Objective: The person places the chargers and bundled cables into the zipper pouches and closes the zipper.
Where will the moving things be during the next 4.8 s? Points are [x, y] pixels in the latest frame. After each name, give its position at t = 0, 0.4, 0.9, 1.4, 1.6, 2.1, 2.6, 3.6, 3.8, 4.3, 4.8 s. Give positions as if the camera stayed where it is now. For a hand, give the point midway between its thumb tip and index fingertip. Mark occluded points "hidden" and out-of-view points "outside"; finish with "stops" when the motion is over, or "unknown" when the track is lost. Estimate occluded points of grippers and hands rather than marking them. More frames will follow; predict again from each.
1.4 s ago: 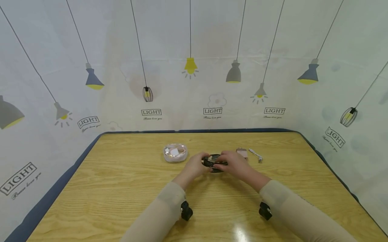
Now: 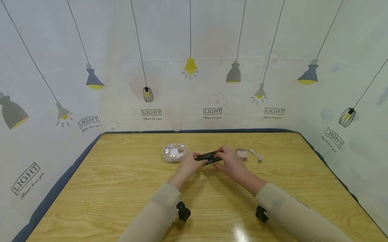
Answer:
left hand: [205, 157] [205, 156] [204, 156] [202, 157] [201, 158] [200, 162] [202, 164] [197, 163] [197, 164] [198, 163] [204, 160]
right hand: [213, 161] [212, 162] [208, 163] [206, 166] [206, 166] [205, 165] [207, 166] [213, 172] stops

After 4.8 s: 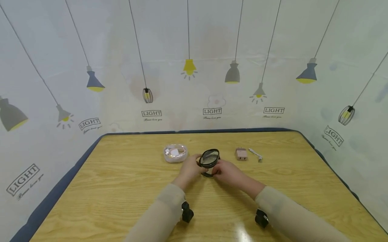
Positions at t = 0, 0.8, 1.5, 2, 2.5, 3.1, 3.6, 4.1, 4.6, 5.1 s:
pink charger plug: [242, 154] [242, 154] [240, 154] [240, 154] [238, 158] [231, 159] [218, 164] [212, 164] stops
right hand: [213, 173] [215, 173] [228, 152] [235, 152] [235, 155] [227, 157] [216, 162] [210, 161] [208, 165] [211, 165]

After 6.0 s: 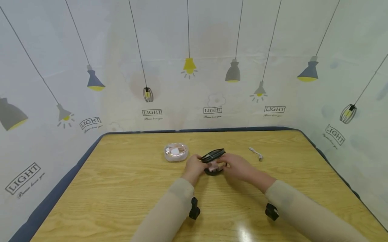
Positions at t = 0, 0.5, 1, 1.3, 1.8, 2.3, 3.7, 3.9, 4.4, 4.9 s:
bundled white cable: [256, 153] [256, 153] [256, 153] [255, 152] [255, 154] [251, 158] [220, 161] stops
right hand: [219, 163] [248, 151] [257, 153] [255, 156] [256, 159] [254, 158] [223, 158] stops

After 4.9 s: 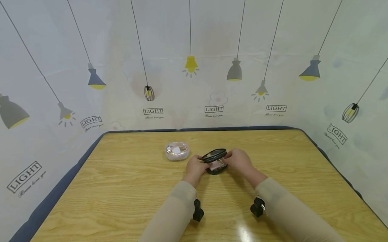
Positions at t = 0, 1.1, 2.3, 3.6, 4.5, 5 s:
black zipper pouch with clear panels: [215, 161] [215, 161] [213, 163] [212, 163] [209, 163] [205, 160]
pink charger plug: [215, 165] hidden [212, 162] [211, 162] [208, 161] [205, 159]
left hand: [207, 160] [205, 161] [202, 163] [201, 165] [200, 170] [209, 177]
right hand: [222, 159] [218, 155] [215, 165] [211, 164] stops

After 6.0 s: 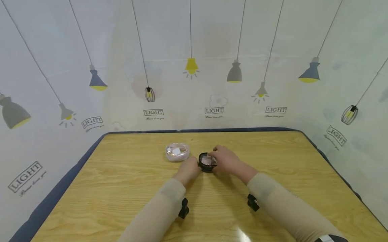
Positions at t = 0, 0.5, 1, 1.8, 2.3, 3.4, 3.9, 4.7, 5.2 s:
right hand: [209, 161] [208, 162] [208, 164] [207, 164] [205, 164] [203, 164] [204, 167] stops

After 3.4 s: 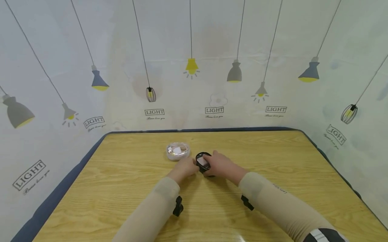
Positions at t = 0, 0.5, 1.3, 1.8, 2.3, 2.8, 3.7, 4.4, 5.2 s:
black zipper pouch with clear panels: [204, 163] [204, 165] [204, 166] [203, 166] [202, 166] [202, 166] [199, 165] [196, 162] [199, 164]
bundled white cable: hidden [206, 171] [205, 169] [204, 169] [203, 169] [201, 168] [199, 168] [194, 165] [198, 166]
left hand: [197, 167] [193, 165] [192, 163] [192, 165] [192, 167] [191, 169] [192, 176] [188, 173] [189, 168]

